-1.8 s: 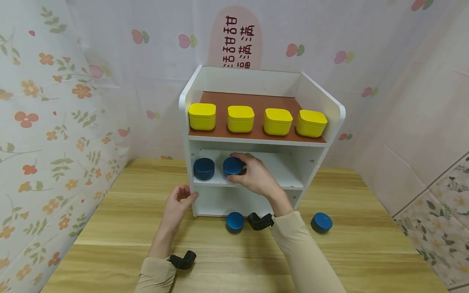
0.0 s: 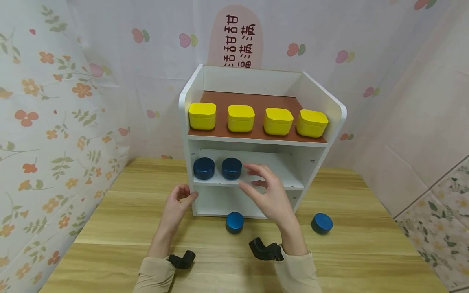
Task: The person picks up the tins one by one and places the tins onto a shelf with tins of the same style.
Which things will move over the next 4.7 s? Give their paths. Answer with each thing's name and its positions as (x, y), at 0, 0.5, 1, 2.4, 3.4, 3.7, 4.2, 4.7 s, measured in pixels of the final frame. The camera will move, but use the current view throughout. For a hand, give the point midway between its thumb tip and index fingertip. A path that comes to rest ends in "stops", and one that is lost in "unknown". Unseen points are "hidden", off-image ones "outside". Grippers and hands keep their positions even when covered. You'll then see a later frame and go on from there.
round blue tin: (234, 222) (234, 222) (234, 222) (235, 223) (236, 222) (238, 219) (245, 216) (256, 209)
right hand: (244, 176) (255, 201) (251, 213) (235, 223) (235, 224) (237, 221) (244, 217) (255, 211)

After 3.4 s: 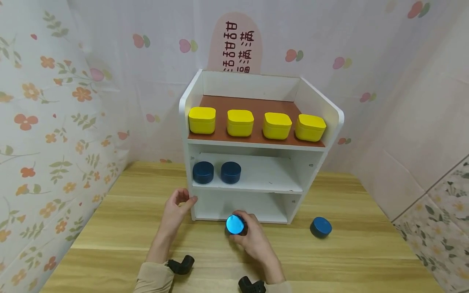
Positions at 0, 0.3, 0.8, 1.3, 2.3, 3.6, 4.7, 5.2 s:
round blue tin: (235, 225) (237, 223) (245, 220) (255, 212) (264, 177) (258, 175) stops
right hand: (234, 227) (236, 224) (243, 221) (254, 214) (263, 177) (258, 173) (308, 188) (337, 202)

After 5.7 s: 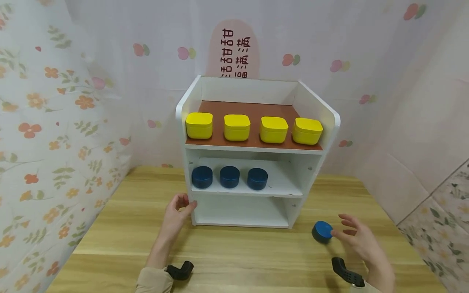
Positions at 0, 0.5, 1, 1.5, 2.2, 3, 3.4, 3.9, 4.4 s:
round blue tin: (322, 232) (322, 232) (323, 232) (325, 229) (327, 220) (325, 211) (316, 209) (303, 204) (292, 192)
right hand: (339, 223) (330, 231) (325, 229) (324, 231) (327, 223) (324, 212) (314, 210) (303, 206) (293, 193)

